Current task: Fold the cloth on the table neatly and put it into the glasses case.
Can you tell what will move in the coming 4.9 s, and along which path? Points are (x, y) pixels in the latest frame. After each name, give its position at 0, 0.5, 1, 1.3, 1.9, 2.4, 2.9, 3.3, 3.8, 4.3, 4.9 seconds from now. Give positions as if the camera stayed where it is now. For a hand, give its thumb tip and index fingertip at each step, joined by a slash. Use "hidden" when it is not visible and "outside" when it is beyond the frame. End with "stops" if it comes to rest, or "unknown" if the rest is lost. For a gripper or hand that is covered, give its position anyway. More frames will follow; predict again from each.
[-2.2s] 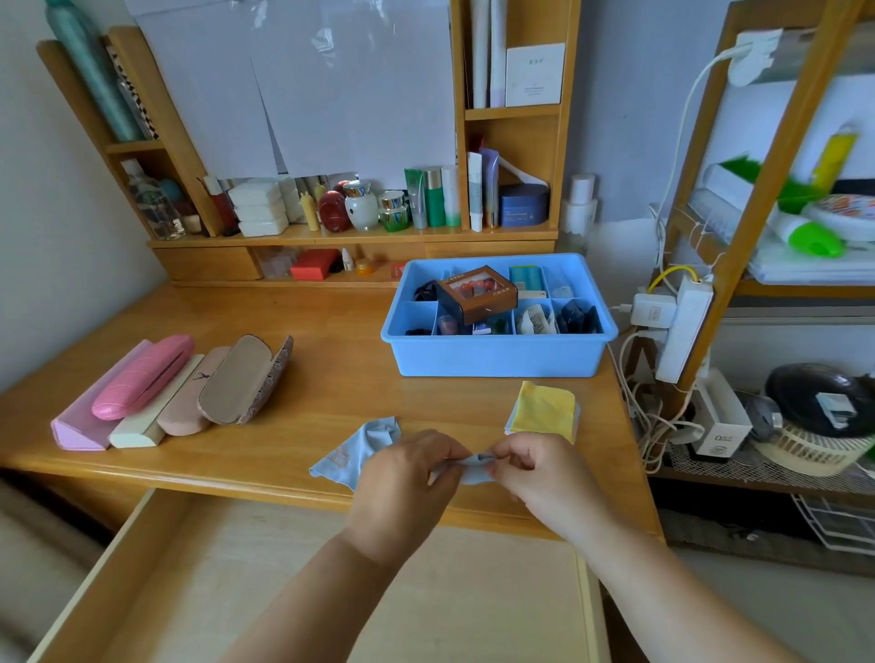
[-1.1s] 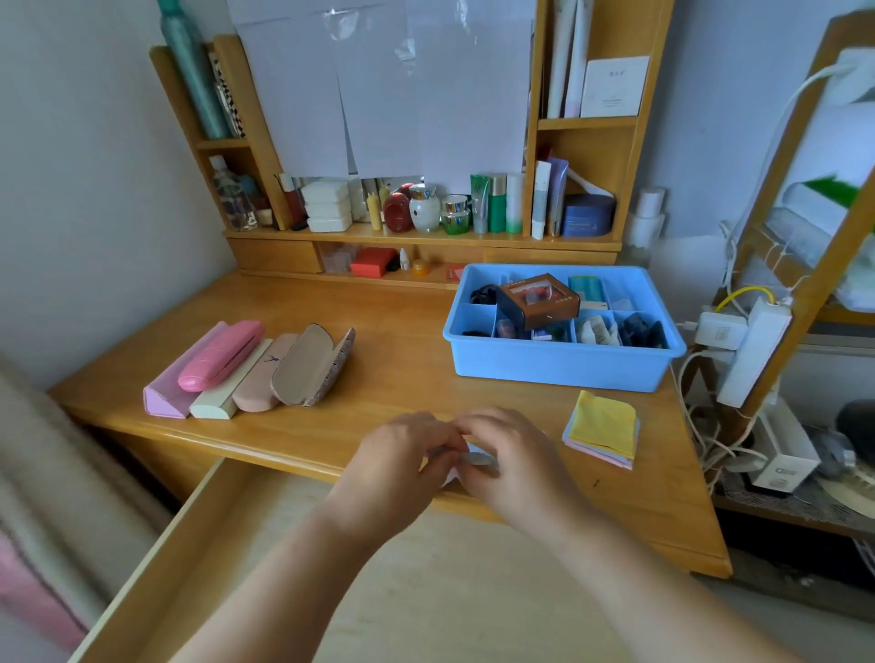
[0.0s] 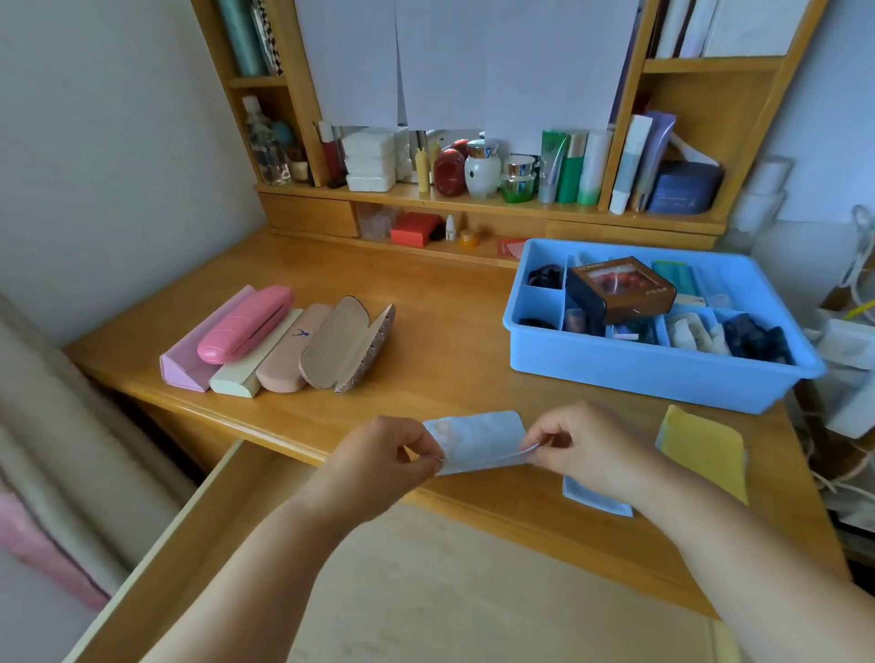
light blue-grey cloth: (477, 442) (471, 434) (466, 449) (491, 485) (583, 569) (619, 635) (599, 627) (600, 505) (656, 464) (650, 462) (622, 473)
left hand: (436, 458)/(442, 466) (424, 422)/(427, 425) (441, 429)/(450, 432) (463, 421)/(473, 432) (504, 502)/(533, 509) (497, 519)/(551, 560) (542, 597)/(566, 555) (555, 480)/(559, 494) (619, 463)/(621, 467) (598, 441)/(618, 444) (574, 485)/(592, 488)
right hand: (521, 451)/(516, 457) (506, 410)/(506, 413) (473, 430)/(449, 401) (484, 442)/(476, 443) (579, 503)/(581, 499) (606, 515)/(608, 561) (569, 623)/(559, 585) (634, 507)/(632, 500) (631, 463)/(616, 465) (636, 441)/(629, 441) (634, 504)/(621, 504)

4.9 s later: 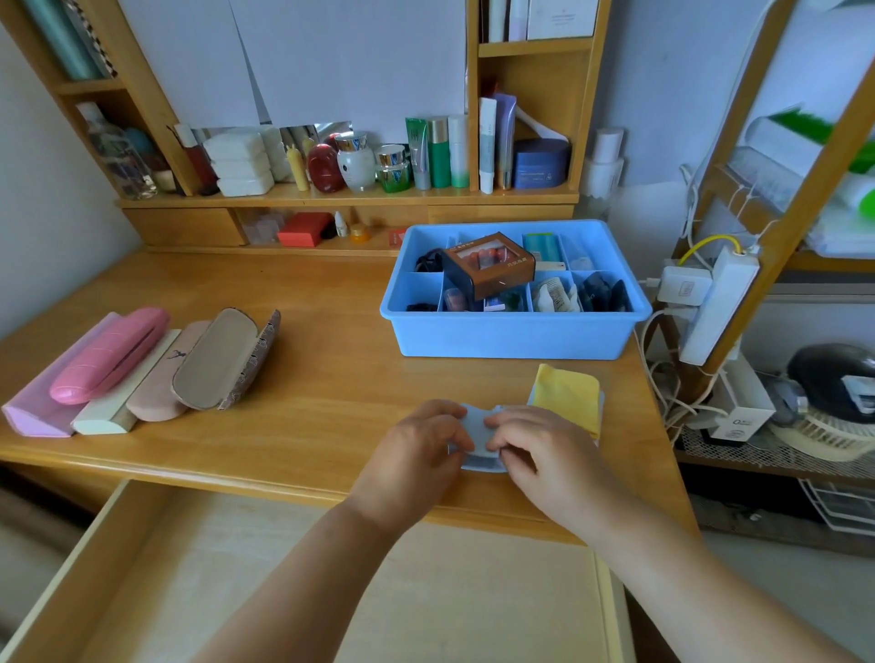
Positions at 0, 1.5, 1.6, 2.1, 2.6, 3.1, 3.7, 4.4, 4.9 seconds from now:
light blue-grey cloth: (477, 433) (560, 407) (557, 406) (558, 415) (438, 449) (434, 429) (399, 443) (444, 433) (483, 428)
yellow-topped stack of cloths: (567, 401) (567, 401) (567, 401) (559, 409) (437, 445) (432, 414) (397, 431) (441, 423) (480, 419)
brown patterned glasses case: (226, 360) (226, 360) (226, 360) (226, 360) (226, 360) (226, 360) (226, 360) (240, 358) (367, 440)
left hand: (455, 454)/(469, 452) (519, 413)/(547, 414) (524, 386)/(529, 393) (547, 407)/(529, 405) (427, 440)/(407, 438) (428, 408)/(420, 392) (383, 417)/(378, 414) (243, 393)/(257, 399) (353, 516)/(369, 511)
right hand: (508, 459)/(494, 461) (596, 422)/(567, 420) (597, 420)/(568, 419) (570, 424)/(564, 416) (438, 437)/(453, 410) (441, 415)/(428, 409) (405, 427)/(387, 421) (439, 429)/(432, 413) (477, 423)/(470, 403)

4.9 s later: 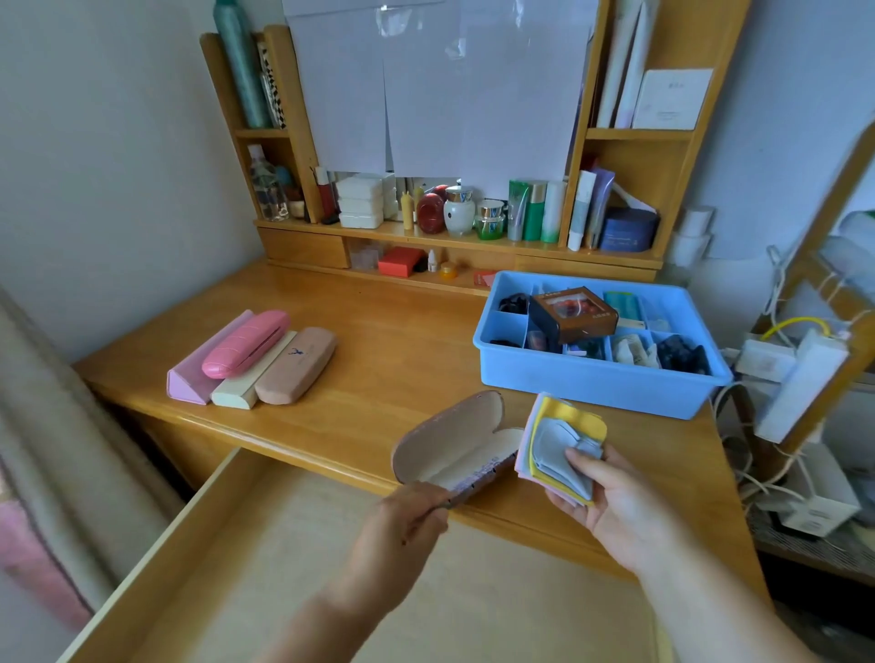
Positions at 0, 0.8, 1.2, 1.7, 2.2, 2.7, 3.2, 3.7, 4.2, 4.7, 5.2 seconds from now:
light blue-grey cloth: (563, 457) (518, 435) (507, 447) (505, 468) (533, 499) (502, 484) (486, 482) (503, 487) (506, 502) (530, 516) hidden
yellow-topped stack of cloths: (562, 448) (515, 435) (512, 445) (498, 460) (514, 499) (487, 492) (473, 482) (491, 485) (499, 504) (526, 531) hidden
brown patterned glasses case: (458, 448) (488, 467) (494, 463) (499, 471) (518, 496) (516, 482) (515, 483) (505, 478) (502, 493) (515, 524) (510, 494)
left hand: (441, 512)/(455, 511) (458, 485)/(458, 465) (457, 495)/(476, 464) (471, 441)/(503, 440) (534, 545)/(538, 488) (536, 540)/(532, 489) (511, 506)/(523, 484) (492, 500)/(495, 466) (490, 503)/(453, 445) (485, 472)/(516, 454) (519, 514)/(493, 444)
right hand: (558, 451)/(553, 433) (515, 441)/(505, 433) (517, 450)/(518, 442) (506, 443)/(508, 437) (520, 485)/(492, 467) (505, 462)/(482, 435) (506, 499)/(498, 486) (535, 490)/(527, 478) (528, 503)/(534, 486) (578, 442)/(513, 468) (528, 455)/(466, 474)

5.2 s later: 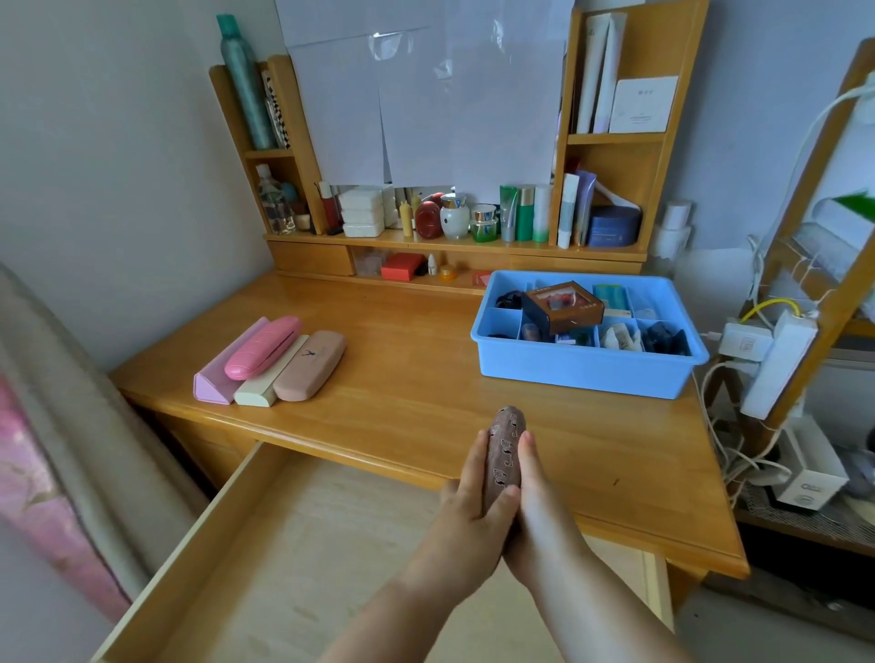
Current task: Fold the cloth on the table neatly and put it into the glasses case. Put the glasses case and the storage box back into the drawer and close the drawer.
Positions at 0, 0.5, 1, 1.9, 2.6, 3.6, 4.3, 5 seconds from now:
brown patterned glasses case: (505, 465) (380, 428) (386, 405) (363, 573) (270, 641) (188, 652) stops
beige-pink glasses case: (309, 365) (309, 365) (310, 356) (251, 560) (213, 589) (166, 593) stops
bright pink glasses case: (262, 347) (262, 347) (262, 347) (262, 347) (262, 347) (267, 353) (305, 614) (327, 623)
cream glasses case: (271, 373) (271, 373) (271, 373) (271, 373) (271, 373) (271, 373) (271, 373) (289, 382)
left hand: (512, 481)/(488, 422) (386, 463)/(387, 404) (329, 372)/(296, 356) (251, 612)/(247, 529) (209, 596)/(191, 569) (146, 607)/(157, 575) (150, 608)/(159, 583) (166, 602)/(174, 586)
right hand: (519, 431)/(466, 451) (409, 452)/(408, 404) (419, 452)/(429, 410) (393, 620)/(403, 555) outside/(315, 612) (278, 357)/(246, 338) (263, 631)/(276, 577) (301, 383)/(275, 370)

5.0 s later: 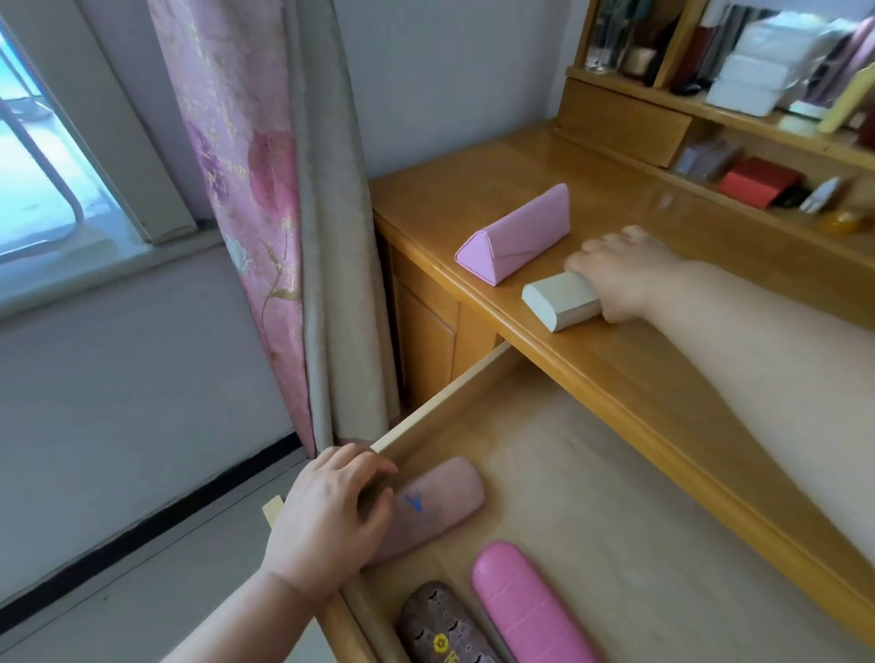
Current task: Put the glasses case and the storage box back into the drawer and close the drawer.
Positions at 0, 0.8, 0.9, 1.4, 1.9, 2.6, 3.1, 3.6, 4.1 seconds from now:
brown patterned glasses case: (446, 634) (446, 634) (446, 634) (446, 634) (446, 634) (446, 634) outside (548, 662) (422, 483)
beige-pink glasses case: (422, 507) (422, 507) (422, 507) (448, 533) (456, 536) (453, 563) stops
bright pink glasses case: (532, 608) (532, 608) (532, 608) (532, 608) (532, 608) (532, 608) (561, 653) (630, 645) (497, 558)
cream glasses case: (581, 293) (453, 464) (431, 466) (465, 451) (436, 471) (420, 486) (406, 510) (406, 510) hidden
left hand: (387, 498)/(396, 481) (401, 577)/(405, 562) (381, 555)/(397, 538) (425, 548)/(419, 510) (459, 574)/(447, 544) (406, 485)/(422, 465) outside/(504, 642) outside/(517, 589) (416, 519)/(442, 454)
right hand: (597, 302)/(563, 267) (472, 475)/(433, 428) (456, 468)/(412, 430) (491, 457)/(462, 413) (471, 449)/(431, 417) (507, 459)/(497, 436) outside/(587, 603) outside/(656, 647) (543, 529)/(545, 505)

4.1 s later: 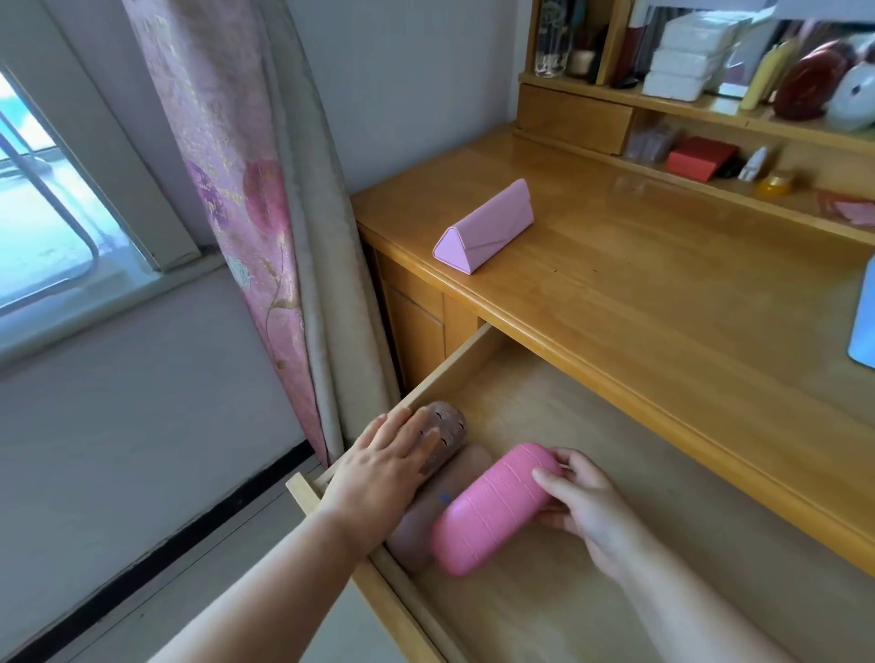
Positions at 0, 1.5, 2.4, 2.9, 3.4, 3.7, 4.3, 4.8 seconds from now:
brown patterned glasses case: (421, 446) (400, 457) stops
bright pink glasses case: (495, 507) (457, 488) (447, 488) (420, 481) stops
lilac triangular glasses case: (485, 227) (513, 381) (497, 428) stops
blue divided storage box: (864, 314) (864, 314) (864, 314) (864, 314) outside outside outside outside
left hand: (421, 483)/(438, 424) (458, 400)/(464, 364) (445, 493)/(441, 446) (606, 472)/(607, 434) outside outside outside/(832, 304) outside
right hand: (531, 476)/(532, 457) (590, 398)/(613, 325) (525, 471)/(529, 420) outside outside outside outside outside

